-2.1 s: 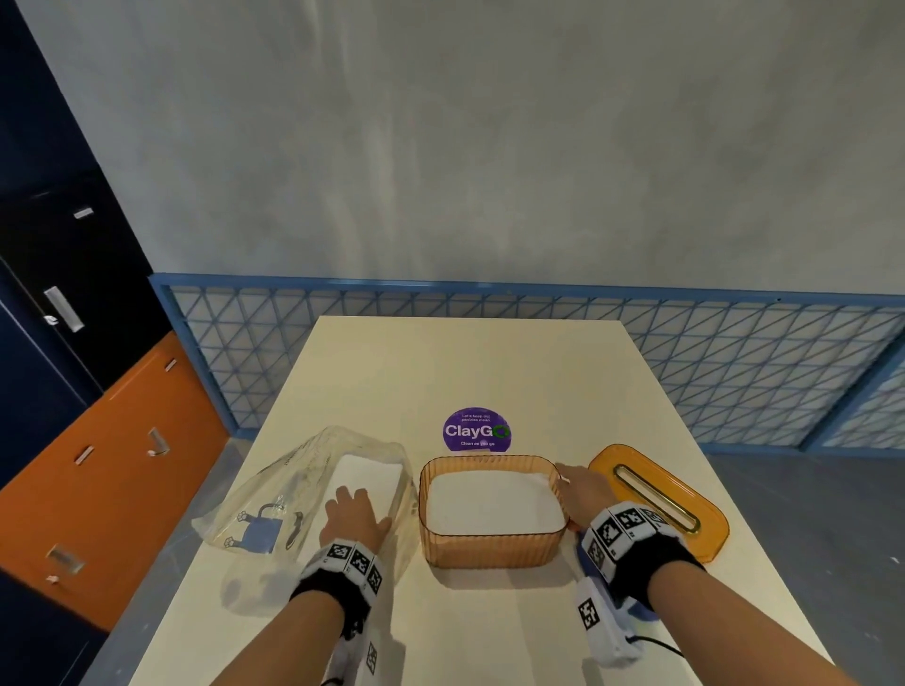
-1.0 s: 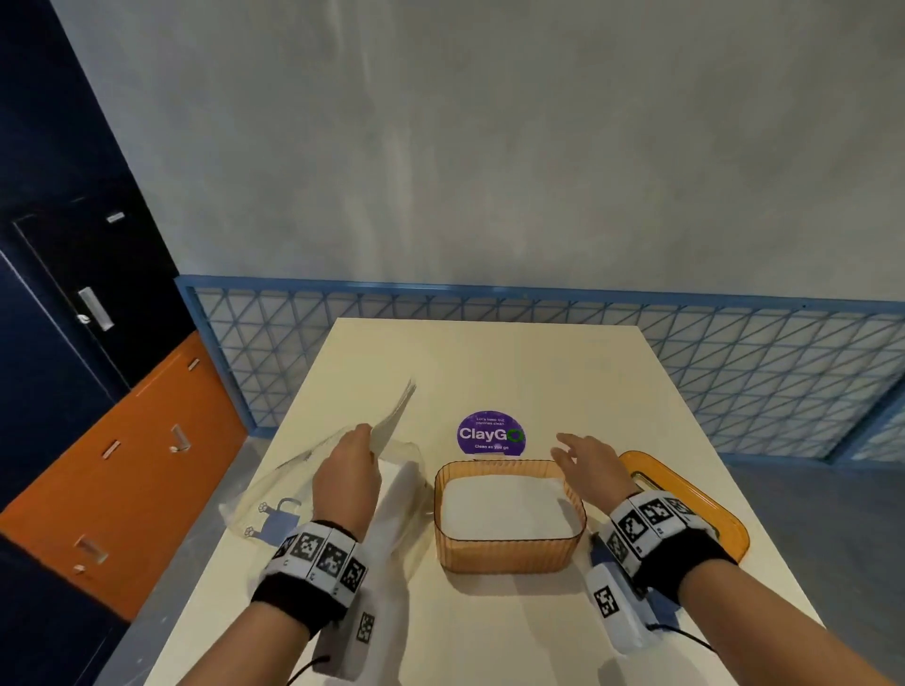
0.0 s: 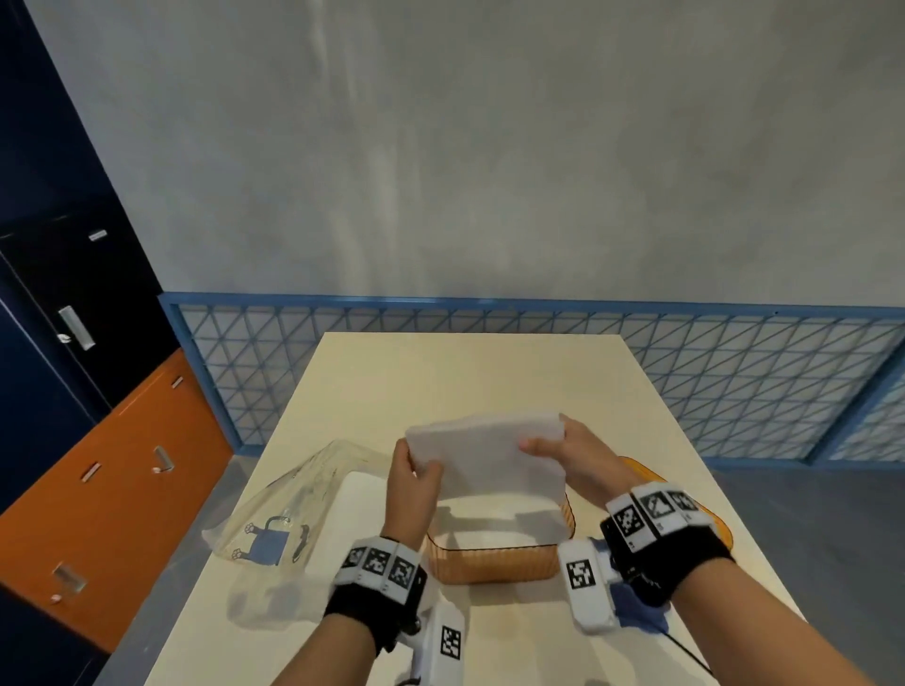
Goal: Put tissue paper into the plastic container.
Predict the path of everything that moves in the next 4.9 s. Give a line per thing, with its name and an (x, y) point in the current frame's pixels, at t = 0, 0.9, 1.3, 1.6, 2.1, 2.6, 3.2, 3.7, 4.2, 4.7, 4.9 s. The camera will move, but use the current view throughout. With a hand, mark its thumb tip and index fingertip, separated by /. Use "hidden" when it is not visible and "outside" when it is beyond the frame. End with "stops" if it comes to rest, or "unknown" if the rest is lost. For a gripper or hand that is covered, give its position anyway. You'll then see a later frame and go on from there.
white tissue sheet: (488, 460) (497, 507) (496, 513) (497, 514) (502, 515) (502, 515) (502, 515) (502, 515) (502, 515) hidden hidden
white tissue sheet: (351, 519) (351, 519) (351, 519) (351, 519) (365, 506) (365, 501) (368, 455) (485, 458) (493, 470) (499, 507) (498, 509)
left hand: (433, 463)/(429, 440) (435, 500)/(431, 455) (444, 527)/(480, 498) (442, 530)/(483, 495) (391, 507)/(382, 487) (367, 524)/(370, 511) (347, 474)/(351, 472) (489, 518)/(487, 483) (443, 474)/(423, 427) (442, 501)/(422, 448) (439, 503)/(430, 450)
right hand: (519, 446)/(513, 426) (543, 490)/(537, 459) (540, 531)/(505, 493) (512, 508)/(516, 493) (545, 480)/(532, 458) (567, 493)/(556, 466) (556, 477)/(554, 454) (500, 437)/(491, 435) (526, 453)/(519, 444) (541, 494)/(544, 482) (543, 499)/(541, 471)

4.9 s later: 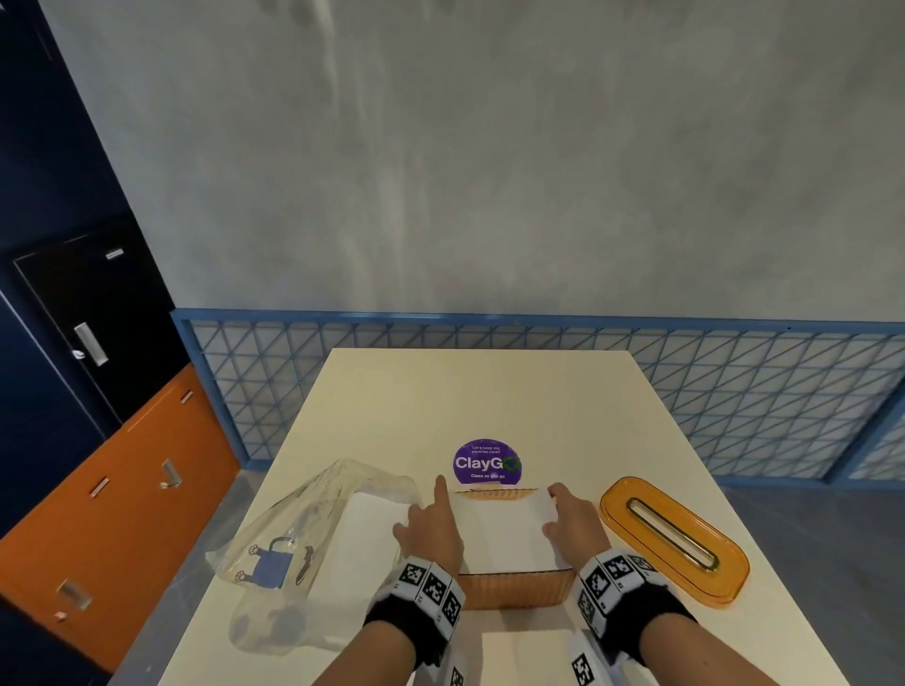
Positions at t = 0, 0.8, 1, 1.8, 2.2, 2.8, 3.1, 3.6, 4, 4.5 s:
white tissue sheet: (359, 545) (359, 545) (359, 545) (369, 526) (370, 523) (367, 509) (387, 440) (498, 485) (495, 492) (480, 482)
left hand: (445, 525)/(436, 470) (459, 555)/(486, 513) (437, 497)/(437, 475) (383, 550)/(371, 538) (383, 558)/(372, 540) (361, 525)/(357, 503) (357, 473)/(369, 455) (486, 531)/(473, 469) (454, 479)/(462, 474) (435, 470)/(437, 456)
right hand: (551, 522)/(548, 492) (549, 556)/(514, 510) (540, 514)/(528, 480) (575, 512)/(561, 483) (573, 512)/(562, 481) (573, 514)/(560, 485) (530, 459)/(529, 468) (502, 463)/(497, 438) (517, 450)/(511, 436) (532, 458)/(537, 440)

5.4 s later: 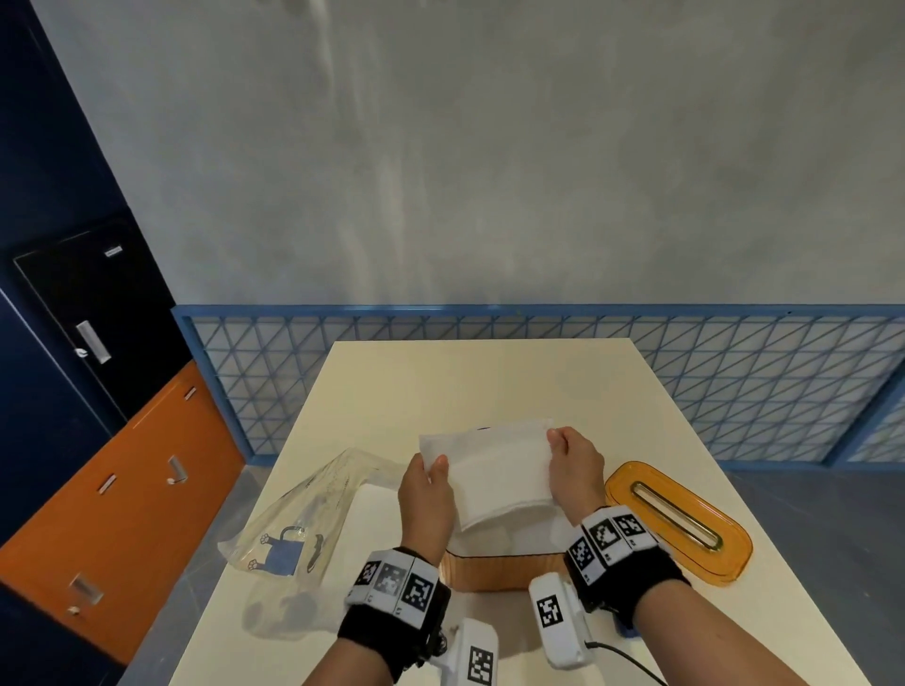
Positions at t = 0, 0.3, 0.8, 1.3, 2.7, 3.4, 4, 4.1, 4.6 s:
white tissue sheet: (492, 471) (502, 477) (510, 514) (508, 522) stops
white tissue sheet: (362, 535) (362, 535) (362, 535) (362, 535) (376, 515) (377, 509) stops
left hand: (436, 452)/(444, 455) (445, 443)/(455, 469) (475, 531)/(462, 529) (476, 514)/(478, 475) (395, 548)/(381, 533) (384, 538)/(380, 521) (400, 529)/(384, 523) (404, 522)/(389, 520) (384, 531)/(380, 515)
right hand: (557, 427)/(547, 450) (545, 430)/(554, 441) (563, 484)/(560, 457) (540, 524)/(531, 489) (588, 503)/(572, 471) (585, 506)/(571, 465) stops

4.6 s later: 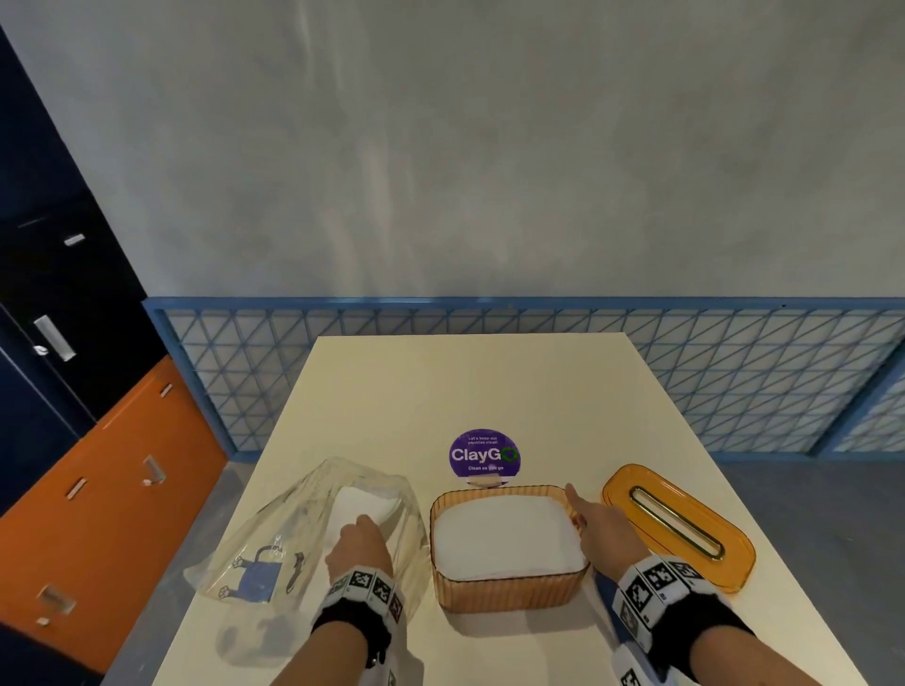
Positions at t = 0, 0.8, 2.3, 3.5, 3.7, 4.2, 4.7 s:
white tissue sheet: (359, 518) (468, 477) (507, 534) (511, 548) stops
white tissue sheet: hidden (351, 558) (351, 558) (351, 558) (358, 531) stops
left hand: (370, 546)/(366, 527) (486, 533)/(480, 494) (453, 515)/(451, 454) (373, 528)/(374, 513) (394, 552)/(360, 537) (389, 558)/(366, 542) (382, 578)/(365, 530)
right hand: (586, 523)/(566, 475) (496, 458)/(484, 450) (551, 521)/(553, 466) (556, 501)/(546, 472) (576, 513)/(564, 483) stops

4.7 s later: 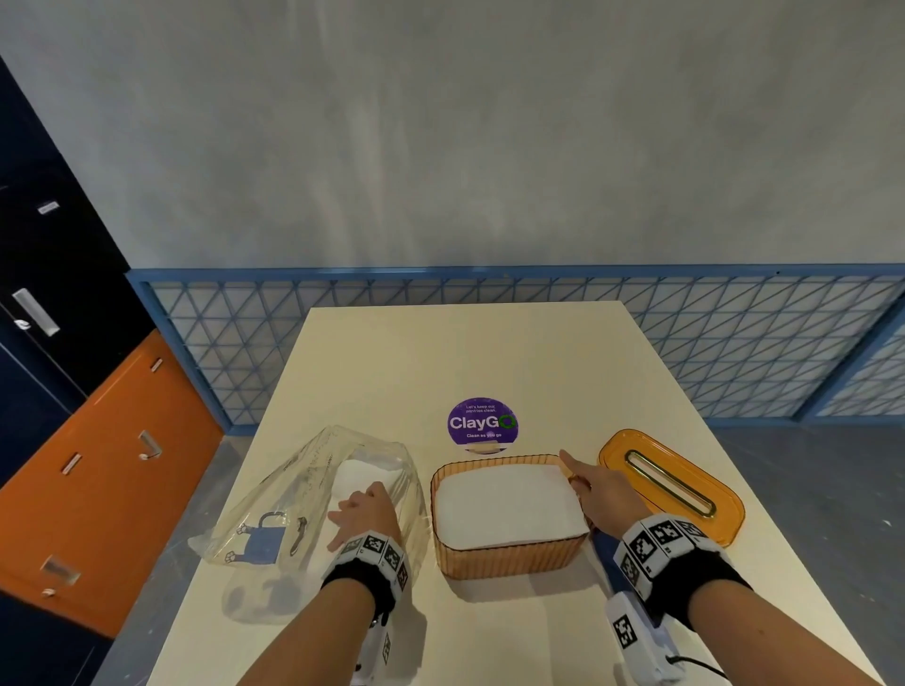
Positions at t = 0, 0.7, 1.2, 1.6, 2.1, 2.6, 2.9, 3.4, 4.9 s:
white tissue sheet: (362, 491) (366, 489) (357, 477) (366, 485) (433, 473) (551, 438) (535, 434) (530, 486) (525, 518)
left hand: (384, 542)/(366, 497) (361, 509)/(362, 484) (325, 479)/(329, 475) (329, 456)/(335, 455) (371, 424)/(380, 438) (544, 477)/(524, 412) (460, 445)/(413, 410) (456, 473)/(458, 450) (499, 536)/(503, 502)
right hand: (577, 475)/(564, 445) (577, 475)/(563, 446) (573, 475)/(562, 447) (518, 437)/(519, 400) (484, 435)/(478, 421) (532, 399)/(528, 382) (542, 396)/(530, 380) (553, 480)/(547, 454) (541, 512)/(527, 480)

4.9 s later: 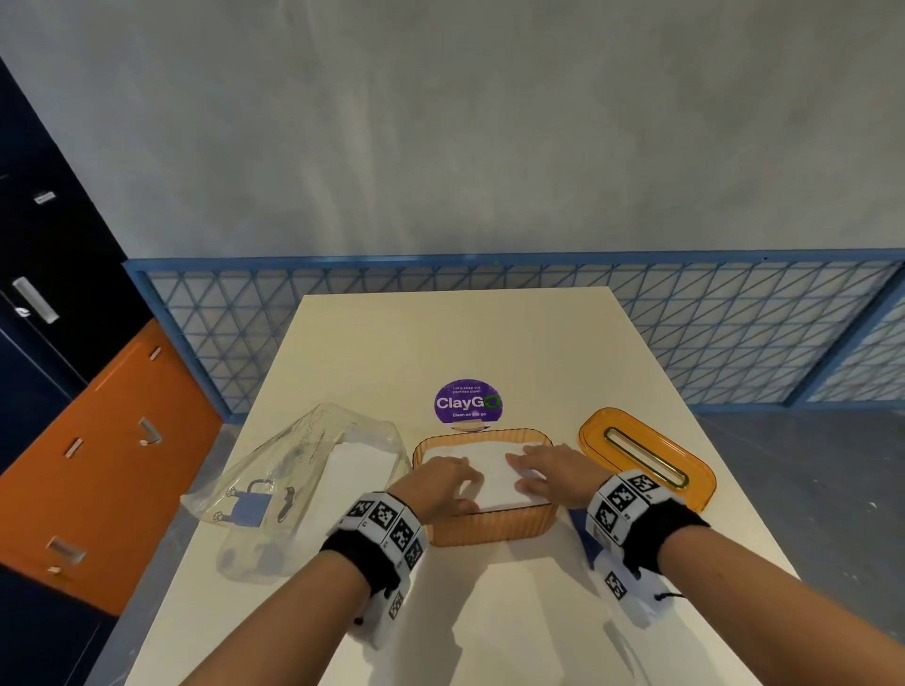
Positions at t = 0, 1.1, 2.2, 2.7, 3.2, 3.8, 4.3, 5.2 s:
left hand: (476, 503)/(482, 473) (492, 496)/(492, 479) (491, 476)/(486, 475) (420, 461)/(417, 456) (429, 450)/(430, 448) (438, 500)/(453, 435) (451, 439)/(452, 445) (452, 458)/(451, 454)
right hand: (516, 481)/(506, 452) (506, 474)/(502, 473) (512, 474)/(515, 480) (500, 500)/(489, 457) (499, 499)/(489, 458) (498, 500)/(493, 454) (499, 497)/(489, 438) (506, 441)/(494, 422)

